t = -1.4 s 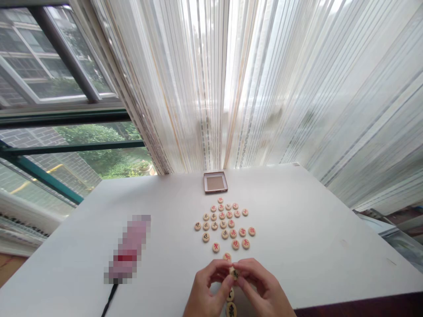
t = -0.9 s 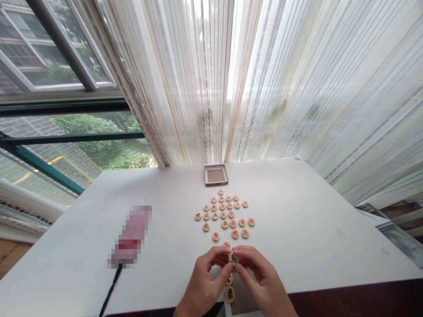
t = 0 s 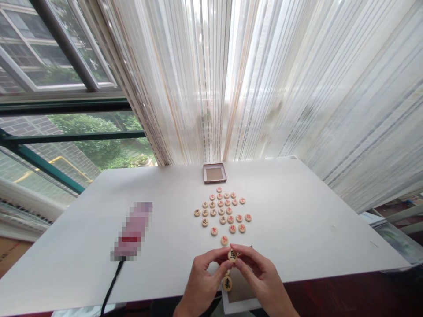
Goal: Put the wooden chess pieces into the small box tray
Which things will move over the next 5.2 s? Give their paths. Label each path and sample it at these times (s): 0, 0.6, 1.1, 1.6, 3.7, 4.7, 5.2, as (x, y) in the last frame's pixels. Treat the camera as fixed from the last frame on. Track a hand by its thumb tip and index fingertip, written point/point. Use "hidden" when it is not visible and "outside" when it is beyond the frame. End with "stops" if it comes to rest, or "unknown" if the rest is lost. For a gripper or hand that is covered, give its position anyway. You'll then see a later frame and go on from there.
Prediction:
round wooden chess piece with black horse character: (233, 255) (236, 257) (248, 256) (242, 260) (244, 272) (237, 264) (236, 267)
left hand: (232, 261)/(234, 248) (228, 263)/(230, 250) (219, 270)/(225, 259) (219, 268)/(223, 255) (218, 281)/(227, 273) stops
right hand: (236, 260)/(231, 247) (239, 260)/(235, 252) (248, 260)/(246, 260) (241, 263)/(236, 250) (242, 277)/(243, 276) (236, 271)/(234, 273) (234, 273)/(234, 277)

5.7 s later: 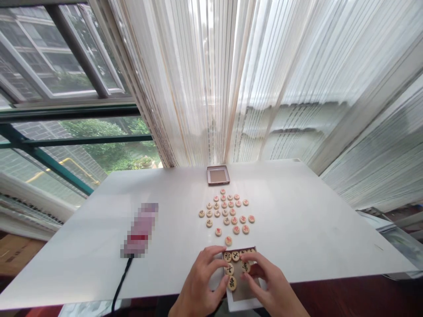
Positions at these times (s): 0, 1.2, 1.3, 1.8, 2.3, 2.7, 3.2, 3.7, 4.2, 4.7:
round wooden chess piece with black horse character: (245, 267) (239, 297) (240, 300) (239, 300) (237, 297) stops
left hand: (224, 276)/(229, 267) (219, 300)/(236, 288) (220, 299)/(236, 288) (224, 298)/(236, 288) (224, 297)/(237, 286) (224, 298)/(238, 287) (224, 301)/(238, 286) (225, 301)/(237, 287) (230, 301)/(235, 285) (232, 307)/(236, 284)
right hand: (245, 274)/(240, 262) (238, 291)/(238, 297) (239, 294)/(238, 300) (240, 295)/(239, 300) (243, 280)/(240, 287) (243, 277)/(237, 284) (243, 283)/(235, 283) (242, 290)/(237, 290) (242, 285)/(236, 286) (244, 286)/(237, 286)

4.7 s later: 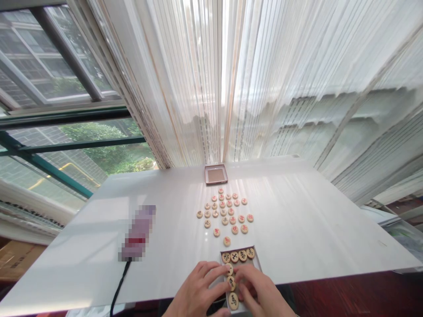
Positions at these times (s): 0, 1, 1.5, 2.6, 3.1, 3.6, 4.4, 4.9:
left hand: (230, 309)/(234, 285) (234, 298)/(230, 276) (229, 293)/(230, 273) (228, 285)/(229, 272) (231, 261)/(236, 258) (234, 257)/(237, 258) (223, 258)/(226, 261) (226, 265)/(228, 260)
right hand: (242, 287)/(235, 288) (245, 282)/(235, 285) (251, 270)/(241, 268) (251, 257)/(247, 246) (248, 258)/(240, 248) (251, 256)/(244, 247) (252, 257)/(245, 244) (243, 259)/(238, 250)

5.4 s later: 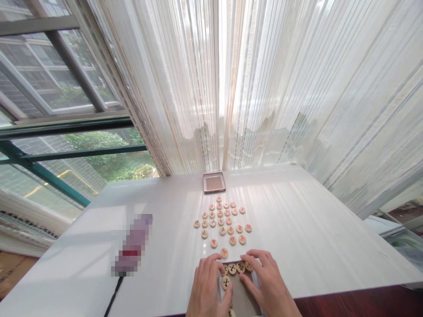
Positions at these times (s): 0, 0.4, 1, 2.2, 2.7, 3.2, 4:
left hand: (223, 285)/(225, 276) (224, 283)/(225, 275) (225, 281)/(226, 274) (221, 290)/(222, 275) (220, 280)/(220, 274) (216, 270)/(219, 270) (215, 258)/(216, 264)
right hand: (248, 271)/(242, 258) (250, 273)/(243, 260) (243, 272)/(236, 261) (237, 284)/(231, 290) (245, 288)/(237, 294) unknown

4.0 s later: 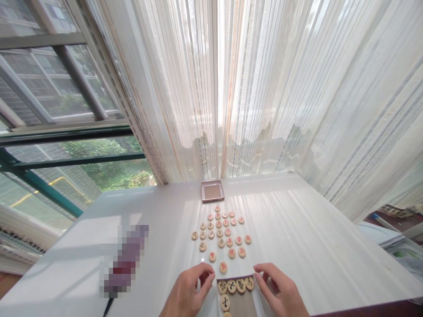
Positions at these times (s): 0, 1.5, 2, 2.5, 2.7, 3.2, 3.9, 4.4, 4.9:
left hand: (213, 273)/(214, 279) (201, 220)/(204, 221) (195, 236)/(197, 233) (194, 235)/(198, 230) (192, 238)/(204, 230) (191, 243)/(202, 233) (199, 262)/(205, 256) (194, 248)/(199, 242) (200, 227)/(202, 227)

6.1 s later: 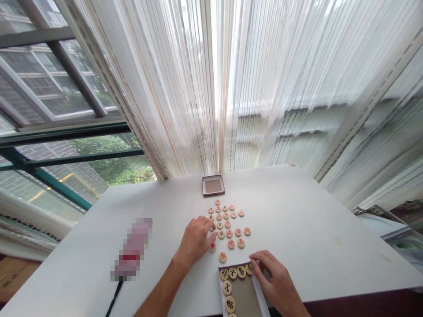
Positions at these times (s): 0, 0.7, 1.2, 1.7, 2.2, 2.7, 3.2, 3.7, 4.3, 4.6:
round wooden chess piece with black chariot character: (221, 234) (221, 234) (231, 252) (240, 263) (238, 265) (239, 266) (240, 271) (241, 276) (249, 270) (246, 265)
left hand: (215, 231)/(216, 232) (221, 235)/(222, 238) (232, 256)/(231, 248) (242, 273)/(242, 260) (239, 274)/(240, 257) (239, 275)/(241, 260) (241, 278)/(241, 266) (243, 285)/(242, 273) (221, 286)/(224, 273) (220, 284)/(222, 275)
right hand: (252, 260)/(249, 262) (253, 260)/(250, 262) (250, 257)/(247, 253) (243, 261)/(241, 261) (241, 270)/(236, 261) (241, 273)/(236, 262) (243, 279)/(238, 265) (244, 285)/(238, 270) (251, 274)/(249, 265) (249, 273)/(246, 262)

